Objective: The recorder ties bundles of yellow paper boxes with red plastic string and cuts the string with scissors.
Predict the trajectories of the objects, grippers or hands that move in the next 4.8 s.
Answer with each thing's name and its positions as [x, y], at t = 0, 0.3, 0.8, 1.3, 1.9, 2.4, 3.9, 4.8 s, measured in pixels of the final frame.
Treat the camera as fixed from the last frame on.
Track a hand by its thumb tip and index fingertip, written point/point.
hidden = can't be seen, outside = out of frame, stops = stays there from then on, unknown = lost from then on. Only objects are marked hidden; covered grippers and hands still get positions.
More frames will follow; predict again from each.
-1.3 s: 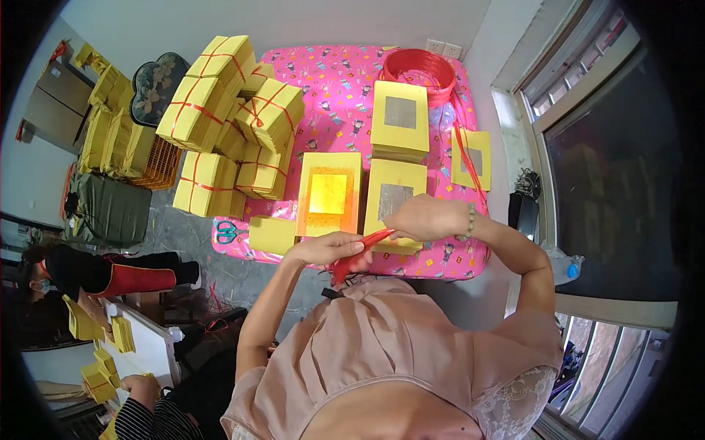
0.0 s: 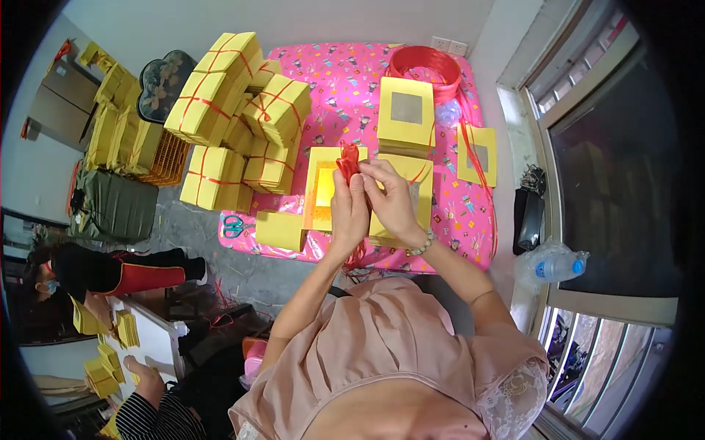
bunch of red plastic strings: [351, 203] [345, 217] [321, 248] [390, 197] [418, 178] [396, 241] [390, 227] [369, 244]
left hand: [356, 176]/[357, 176] [338, 170]/[348, 166] [147, 250]/[156, 265] [225, 256]/[225, 265] [229, 278]/[230, 286] [260, 273]/[243, 275] [387, 241]/[390, 218] [398, 230]/[404, 232]
right hand: [366, 177]/[360, 167] [355, 194]/[353, 166] [399, 241]/[398, 238] [461, 171]/[469, 177] [500, 146]/[511, 152] [428, 230]/[443, 217] [389, 239]/[388, 225] [402, 228]/[403, 221]

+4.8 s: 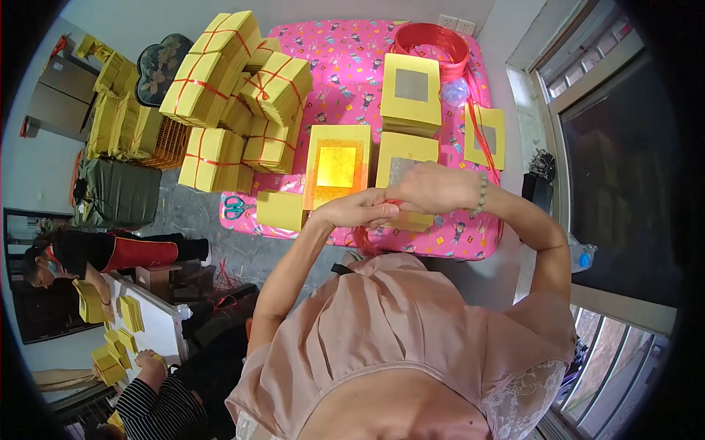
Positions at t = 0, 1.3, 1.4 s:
bunch of red plastic strings: [369, 225] [369, 173] [366, 176]
left hand: [400, 212]/[406, 214] [336, 124]/[350, 135] [332, 123]/[347, 135]
right hand: [404, 210]/[405, 202] [399, 154]/[389, 142] [406, 150]/[399, 142]

